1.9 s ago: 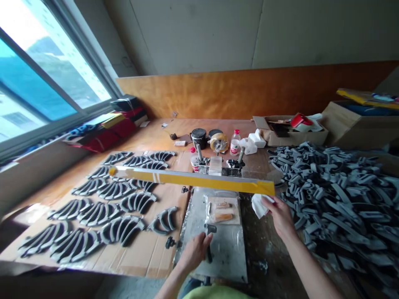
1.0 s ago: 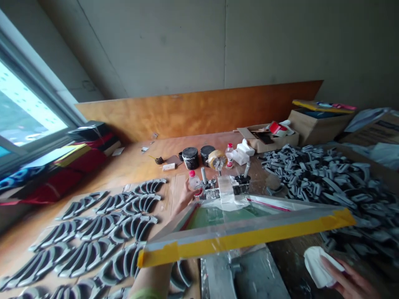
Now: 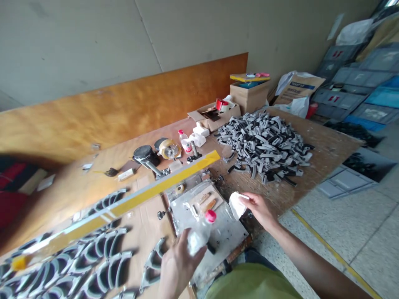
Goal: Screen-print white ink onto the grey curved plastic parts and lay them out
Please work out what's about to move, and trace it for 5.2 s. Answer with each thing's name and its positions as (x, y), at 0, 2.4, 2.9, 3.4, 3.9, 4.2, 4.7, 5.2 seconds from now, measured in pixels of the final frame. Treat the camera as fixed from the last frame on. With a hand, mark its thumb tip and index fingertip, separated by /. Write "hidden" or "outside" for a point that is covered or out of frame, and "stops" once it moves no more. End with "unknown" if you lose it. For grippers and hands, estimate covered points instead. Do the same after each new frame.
white wiping cloth: (238, 204) (244, 208) (229, 204) (210, 216) (215, 220) (224, 204) (199, 229) (212, 192)
clear bottle with red cap: (199, 234) hidden (150, 178) hidden hidden hidden hidden hidden
grey curved plastic part: (211, 248) (211, 248) (207, 238) (210, 231) (204, 231) (201, 225) (205, 231) (211, 219)
right hand: (238, 198)/(235, 196) (250, 199)/(247, 198) (229, 199)/(230, 199) (220, 217)/(210, 221) (228, 224)/(217, 230) (232, 202)/(221, 204) (205, 223)/(202, 230) (213, 194)/(217, 198)

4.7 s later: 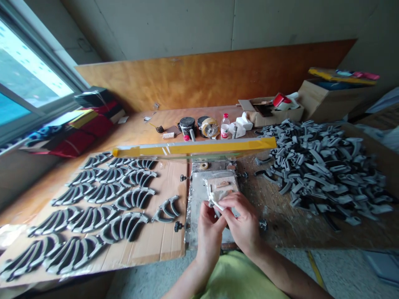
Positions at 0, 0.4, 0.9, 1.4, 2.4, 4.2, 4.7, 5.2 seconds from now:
white wiping cloth: (216, 205) (240, 182) (243, 182) (273, 175) (235, 150) stops
grey curved plastic part: (216, 211) (225, 205) (235, 203) (259, 199) (251, 185) (255, 163) (252, 164) (252, 164)
left hand: (227, 210)/(218, 209) (233, 214)/(222, 205) (243, 214)/(233, 203) (264, 210)/(251, 201) (254, 189)/(246, 192) (265, 171)/(260, 162) (268, 186)/(266, 172) (278, 179)/(281, 169)
right hand: (223, 204)/(220, 207) (239, 184)/(242, 189) (245, 188)/(243, 194) (269, 175)/(270, 181) (243, 150)/(240, 146) (283, 153)/(287, 150) (268, 178)/(268, 176) (380, 211)/(376, 215)

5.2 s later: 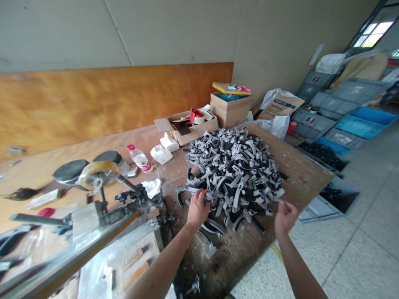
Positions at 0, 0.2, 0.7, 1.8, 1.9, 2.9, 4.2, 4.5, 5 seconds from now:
screen-printing frame with yellow tape: (69, 259) (69, 259) (69, 259) (69, 259) (69, 259) outside (132, 298) stops
small ink squeegee: hidden hidden hidden hidden hidden hidden (112, 280) (115, 272) (89, 261)
left hand: (207, 204)/(208, 191) (226, 191)/(221, 177) (210, 205)/(211, 189) outside outside outside outside outside outside
right hand: (279, 200)/(280, 201) (271, 200)/(268, 201) (238, 208)/(236, 203) (130, 277)/(125, 278) (129, 275)/(127, 275) (147, 232)/(149, 222) (124, 272)/(113, 284) (123, 272)/(114, 285) (105, 270)/(83, 265)

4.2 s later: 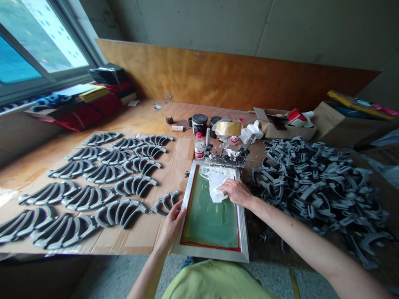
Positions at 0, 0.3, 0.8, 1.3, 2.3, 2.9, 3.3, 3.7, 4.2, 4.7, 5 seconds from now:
screen-printing frame with yellow tape: (213, 209) (213, 209) (213, 210) (224, 172) (227, 153) (224, 152) (217, 204) (212, 211) (214, 211) (215, 215) (222, 184)
grey curved plastic part: hidden hidden hidden (227, 195) (156, 218) (162, 220) stops
grey curved plastic part: hidden hidden hidden hidden (262, 204) (220, 193) hidden hidden hidden hidden hidden
small ink squeegee: (221, 190) (225, 187) (218, 172) hidden hidden hidden hidden (220, 170) (225, 189) (218, 168) hidden
left hand: (185, 208)/(184, 202) (186, 207)/(184, 202) (185, 207)/(183, 201) (169, 161)/(181, 162) (159, 213)/(161, 230) (165, 148)/(174, 158) (167, 193)/(177, 190) (183, 212)/(180, 204) (183, 213)/(182, 206) (181, 212)/(179, 203) (162, 170)/(176, 170)
right hand: (229, 191)/(220, 193) (230, 191)/(223, 194) (222, 182)/(215, 172) unknown

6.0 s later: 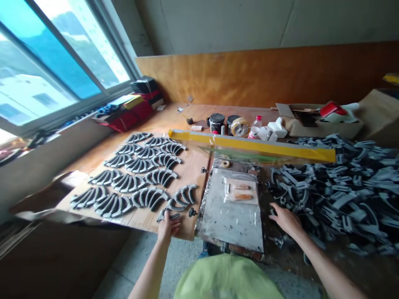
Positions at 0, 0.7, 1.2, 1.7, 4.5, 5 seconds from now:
screen-printing frame with yellow tape: (243, 149) (243, 149) (243, 149) (243, 149) (243, 149) (236, 173)
grey curved plastic part: (175, 207) (175, 207) (176, 210) (175, 205) (189, 137) (189, 140)
grey curved plastic part: (167, 215) (167, 215) (167, 215) (170, 208) (188, 139) (187, 141)
grey curved plastic part: (274, 211) (244, 191) (236, 190) (236, 190) (237, 189) (234, 191)
bunch of grey curved plastic parts: (185, 197) (185, 197) (185, 194) (186, 193) (197, 138) (199, 144)
right hand: (272, 214)/(270, 206) (251, 193)/(250, 191) (246, 192)/(238, 190) (246, 193)/(238, 191) (242, 193)/(237, 187) (233, 201)/(229, 189)

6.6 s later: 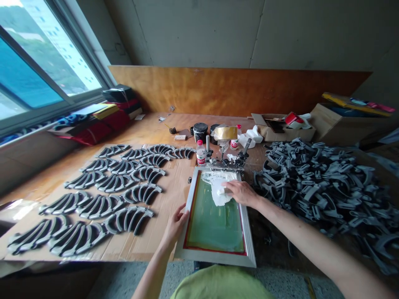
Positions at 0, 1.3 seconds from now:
screen-printing frame with yellow tape: (216, 214) (211, 157)
left hand: (189, 210)/(187, 205) (182, 199)/(180, 215)
right hand: (228, 192)/(221, 187) (267, 214)/(262, 213)

